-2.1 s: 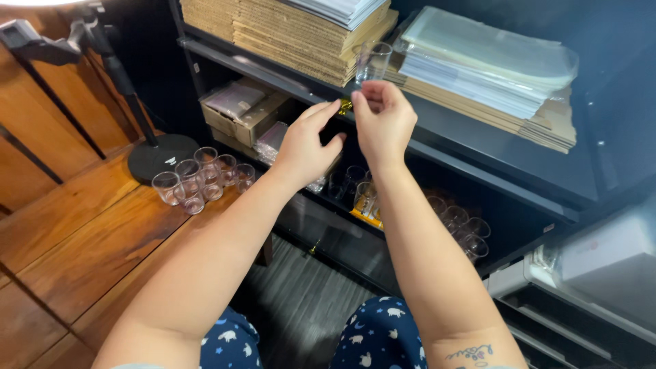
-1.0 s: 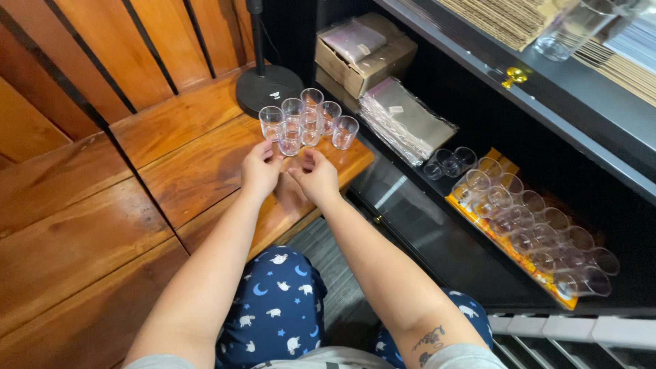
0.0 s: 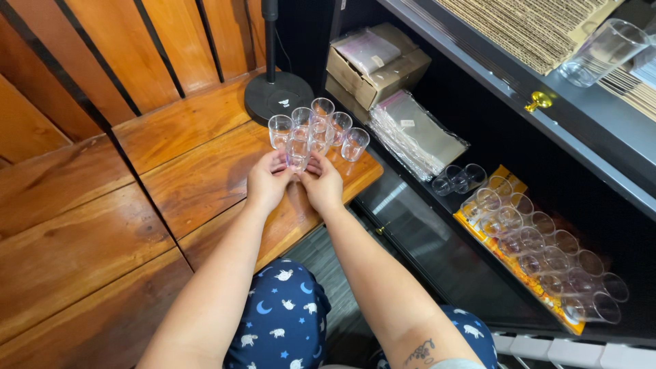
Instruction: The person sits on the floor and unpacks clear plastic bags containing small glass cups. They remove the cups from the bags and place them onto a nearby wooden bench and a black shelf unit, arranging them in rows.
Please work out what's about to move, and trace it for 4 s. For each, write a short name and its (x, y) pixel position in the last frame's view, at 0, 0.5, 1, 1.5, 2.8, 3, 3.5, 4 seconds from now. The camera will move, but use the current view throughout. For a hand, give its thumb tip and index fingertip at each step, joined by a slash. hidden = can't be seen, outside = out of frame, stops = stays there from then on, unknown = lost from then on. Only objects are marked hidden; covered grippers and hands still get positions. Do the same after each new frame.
small clear glass cup: (297, 153) (297, 155) (297, 156) (298, 157) (298, 156) (300, 157) (401, 124) (627, 84)
left hand: (296, 167)/(284, 150) (297, 170)/(285, 148) (297, 171)/(286, 149) (296, 172)/(286, 151) (298, 173)/(287, 151) (298, 174)/(289, 153) (401, 152)/(391, 122) (620, 120)/(627, 83)
right hand: (296, 173)/(311, 150) (298, 173)/(309, 152) (298, 172)/(311, 153) (299, 173)/(312, 154) (300, 170)/(311, 153) (301, 171)/(314, 155) (406, 150)/(426, 131) (637, 115)/outside

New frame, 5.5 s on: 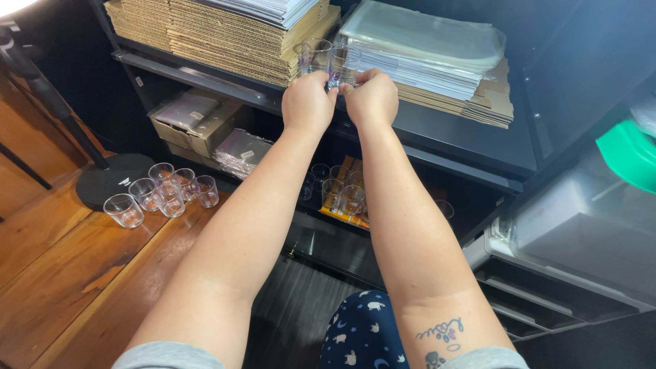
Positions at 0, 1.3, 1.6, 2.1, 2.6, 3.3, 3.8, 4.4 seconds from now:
small clear glass cup: (170, 200) (170, 200) (170, 200) (169, 205) (171, 214) stops
left hand: (335, 92)/(326, 79) (164, 243)/(163, 237) (153, 240)/(149, 233) (155, 234)/(139, 215) (160, 227)/(144, 215) (161, 229)/(146, 216) stops
right hand: (346, 89)/(359, 83) (225, 208)/(225, 200) (184, 234)/(186, 222) (158, 231)/(173, 206) (160, 231)/(168, 209) (154, 233)/(160, 209) stops

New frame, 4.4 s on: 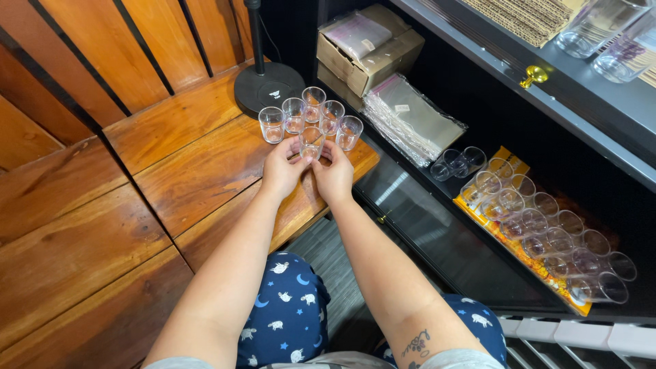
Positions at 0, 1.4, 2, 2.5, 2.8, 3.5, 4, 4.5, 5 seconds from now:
small clear glass cup: (312, 144) (512, 76) outside outside outside outside stops
left hand: (311, 158)/(300, 137) (529, 106)/(520, 66) outside outside outside outside outside (427, 174)/(428, 166) (340, 161)/(334, 146)
right hand: (310, 159)/(321, 140) (523, 107)/(555, 84) outside outside outside outside outside (466, 144)/(476, 134) (383, 154)/(390, 145)

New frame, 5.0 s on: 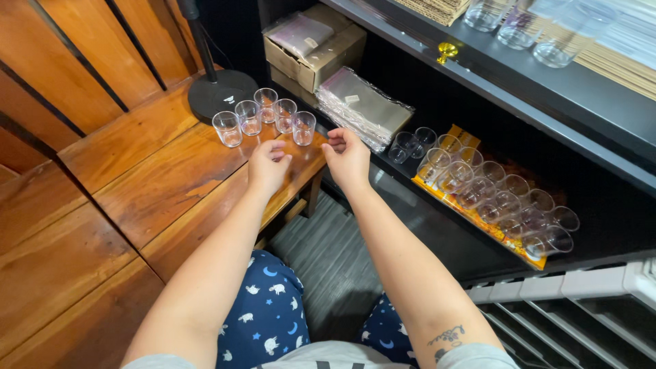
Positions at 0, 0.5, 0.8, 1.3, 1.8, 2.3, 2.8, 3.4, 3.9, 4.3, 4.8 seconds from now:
small clear glass cup: (303, 128) (303, 128) (304, 125) (302, 130) (301, 132) (302, 133) (302, 132) (302, 134) (312, 144) (360, 127) (503, 68)
left hand: (289, 157)/(283, 144) (296, 145)/(287, 128) (298, 151)/(290, 127) (301, 145)/(287, 126) (301, 146)/(289, 127) (302, 146)/(291, 123) (302, 147)/(290, 122) (305, 147)/(291, 125) (312, 159)/(303, 134) (363, 145)/(348, 116) (510, 93)/(493, 63)
right hand: (324, 145)/(330, 135) (305, 144)/(323, 124) (298, 145)/(315, 118) (301, 145)/(314, 122) (298, 147)/(309, 127) (299, 148)/(309, 127) (299, 148)/(309, 127) (300, 149)/(310, 127) (308, 157)/(321, 137) (356, 145)/(372, 122) (498, 96)/(538, 62)

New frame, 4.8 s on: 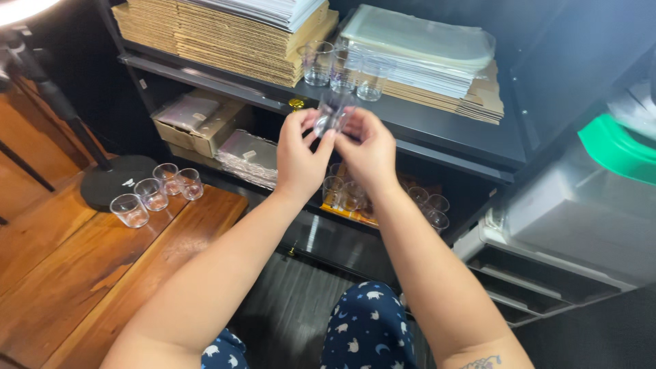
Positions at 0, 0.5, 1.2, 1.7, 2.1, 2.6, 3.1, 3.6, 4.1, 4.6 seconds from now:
small clear glass cup: (330, 114) (405, 79) (402, 87) (403, 87) (403, 86) (404, 86) stops
left hand: (333, 131)/(314, 114) (397, 111)/(391, 80) (398, 116)/(396, 86) (401, 117)/(397, 86) (400, 116)/(395, 86) (402, 118)/(396, 96) (294, 185)/(295, 172) (188, 227)/(186, 221) (181, 210)/(173, 202) (187, 213)/(170, 196)
right hand: (330, 134)/(346, 106) (400, 99)/(422, 82) (401, 105)/(422, 86) (402, 103)/(423, 86) (401, 103)/(423, 86) (402, 109)/(430, 87) (355, 133)/(369, 121) (240, 205)/(245, 195) (195, 205)/(201, 192) (183, 206)/(187, 183)

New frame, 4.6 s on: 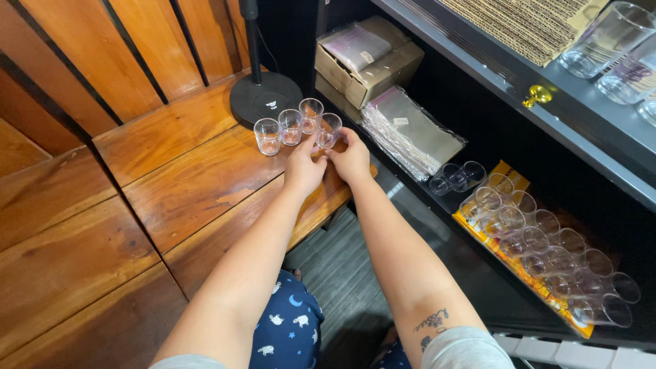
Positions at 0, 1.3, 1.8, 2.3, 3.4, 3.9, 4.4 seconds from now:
small clear glass cup: (328, 131) (329, 144) (329, 145) (341, 153) outside outside outside
left hand: (325, 160)/(315, 135) (329, 159)/(318, 137) (329, 160)/(318, 138) (341, 169)/(331, 147) outside outside outside
right hand: (325, 152)/(337, 129) (325, 160)/(338, 137) (325, 162)/(340, 138) (340, 172)/(354, 149) outside outside outside

